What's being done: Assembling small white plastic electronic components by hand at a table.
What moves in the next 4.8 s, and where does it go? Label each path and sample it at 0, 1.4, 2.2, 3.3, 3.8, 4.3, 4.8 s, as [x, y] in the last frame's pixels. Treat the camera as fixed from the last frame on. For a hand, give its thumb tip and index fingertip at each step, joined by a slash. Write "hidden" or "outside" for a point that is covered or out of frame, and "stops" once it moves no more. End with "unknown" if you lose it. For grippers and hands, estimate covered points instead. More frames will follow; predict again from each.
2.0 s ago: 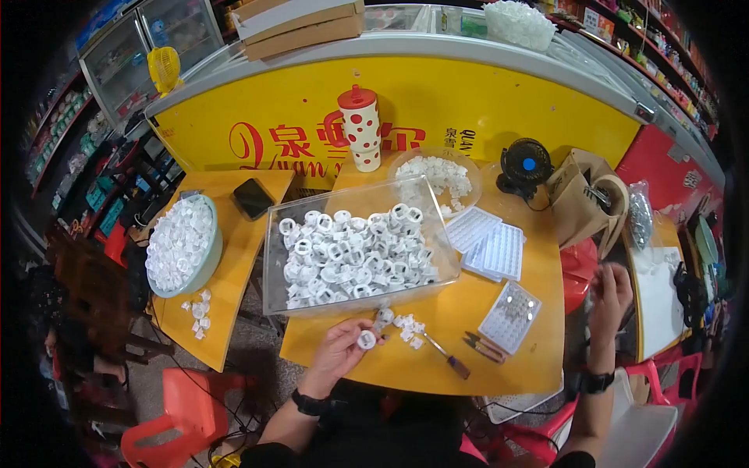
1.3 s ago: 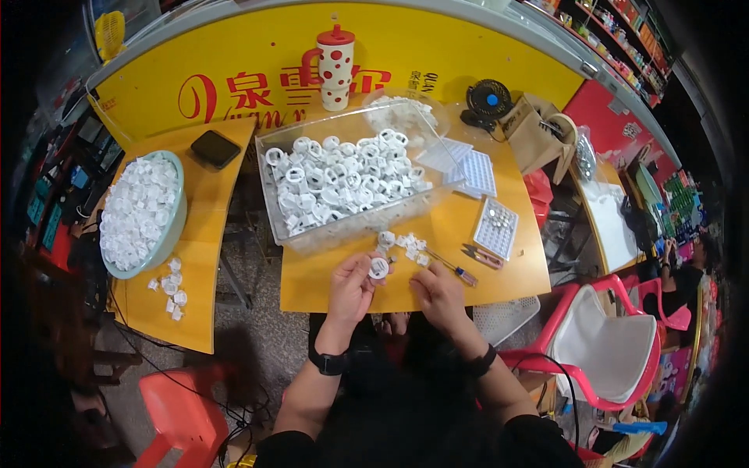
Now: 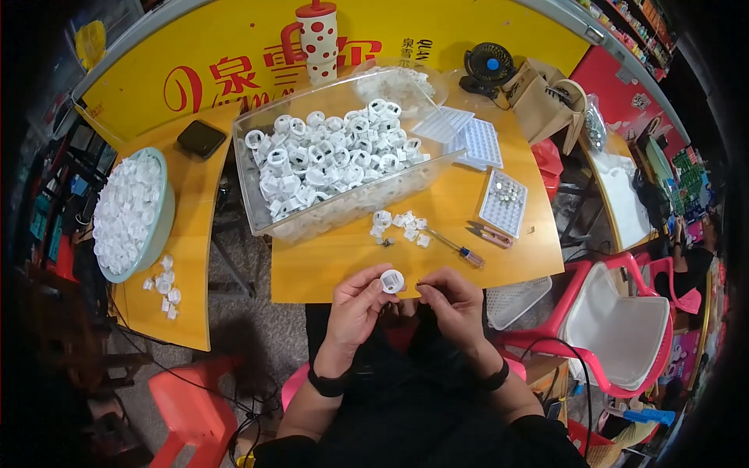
left hand: [376, 281]/[389, 267] [381, 289]/[394, 279] [374, 282]/[395, 279] [380, 285]/[398, 280] [378, 285]/[396, 280] stops
right hand: [423, 291]/[421, 289] [414, 305]/[411, 296] stops

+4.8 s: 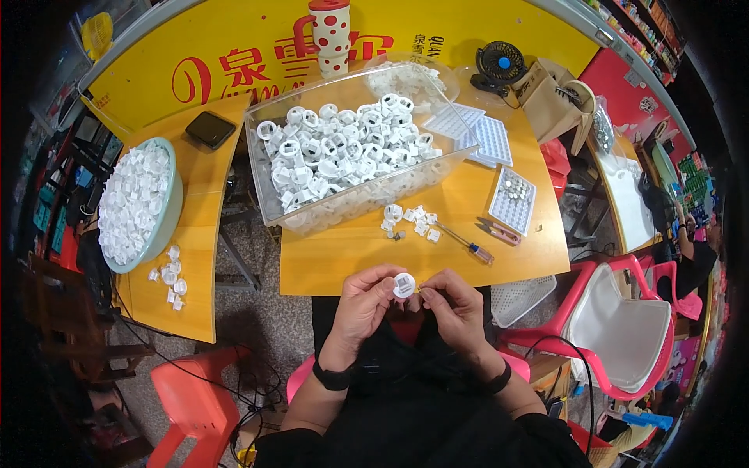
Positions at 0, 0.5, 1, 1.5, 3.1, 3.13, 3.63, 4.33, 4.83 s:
round white plastic component: [404, 284] [407, 278] [400, 277] [393, 272] [399, 274] stops
left hand: [391, 279]/[402, 271] [396, 286]/[401, 265] [392, 283]/[394, 268] [378, 275]/[384, 261] [387, 279]/[391, 268] stops
right hand: [425, 294]/[426, 294] [423, 289]/[420, 291] [420, 287]/[415, 285] [409, 276]/[408, 270] [404, 290]/[407, 278] stops

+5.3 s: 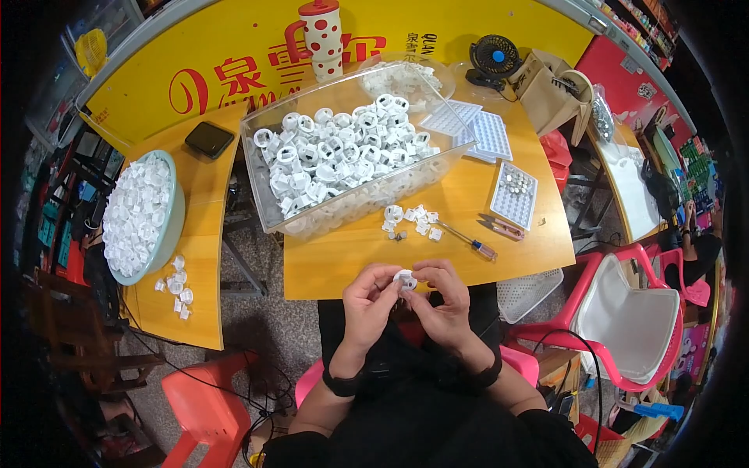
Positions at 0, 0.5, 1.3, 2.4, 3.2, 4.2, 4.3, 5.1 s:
round white plastic component: [405, 280] [404, 279] [404, 280] [398, 280] [406, 279] [389, 271] [386, 269] [383, 269]
left hand: [397, 283]/[401, 271] [399, 284]/[401, 272] [400, 283]/[401, 272] [394, 282]/[396, 272] [397, 288]/[402, 268] [380, 278]/[382, 260] [377, 276]/[380, 259] [373, 274]/[375, 259]
right hand: [409, 293]/[418, 277] [407, 294]/[413, 280] [411, 291]/[409, 280] [404, 296]/[409, 281] [414, 295]/[417, 282] [447, 269]/[449, 265] [441, 268]/[442, 264] [422, 266]/[427, 262]

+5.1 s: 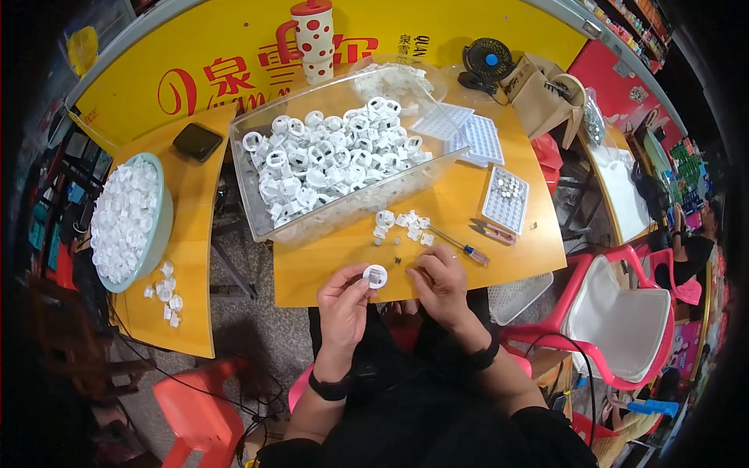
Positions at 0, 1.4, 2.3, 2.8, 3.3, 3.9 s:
round white plastic component: [374, 276] [365, 274] [360, 275] [373, 261] [377, 246] [375, 249]
left hand: [365, 281]/[367, 265] [352, 275]/[356, 263] [353, 277]/[355, 264] [364, 261]/[368, 251] [368, 242]/[374, 232] [367, 248]/[374, 235]
right hand: [414, 272]/[419, 268] [478, 233]/[479, 227] [564, 179]/[565, 179] [604, 217]/[606, 215] [635, 395]/[635, 394] [628, 369]/[631, 366]

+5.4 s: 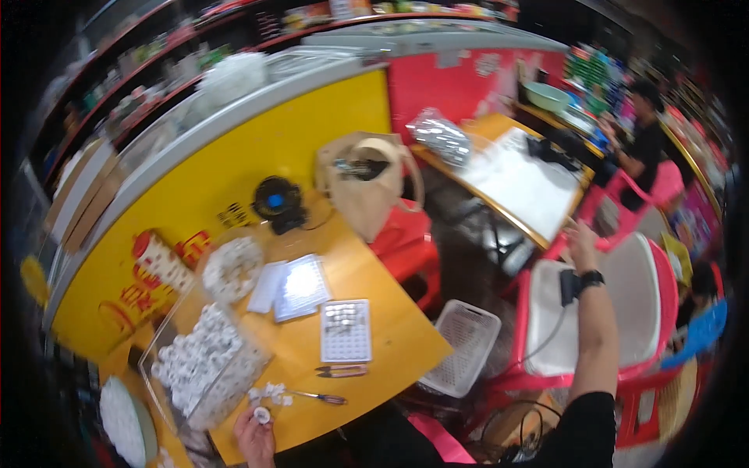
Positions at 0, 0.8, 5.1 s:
right hand: [576, 215]/[572, 220] [581, 186]/[577, 192] [561, 186]/[557, 189]

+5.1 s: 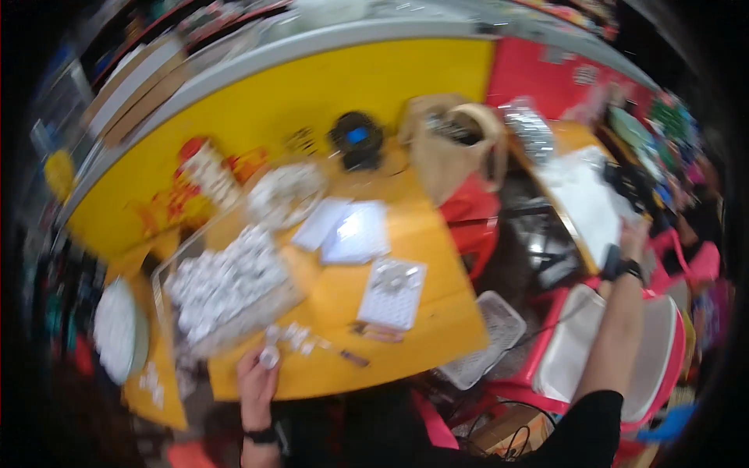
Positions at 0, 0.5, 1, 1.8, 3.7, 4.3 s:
round white plastic component: [269, 357] [271, 367] [261, 377] [251, 363] hidden hidden
left hand: [263, 369]/[260, 357] [270, 377]/[263, 357] [265, 370]/[259, 348] [247, 371]/[246, 352] [249, 371]/[250, 355] unknown
right hand: [597, 215]/[592, 217] [598, 208]/[596, 197] [605, 209]/[594, 211] [537, 245]/[536, 248] [439, 378]/[440, 377] [492, 362]/[493, 361]

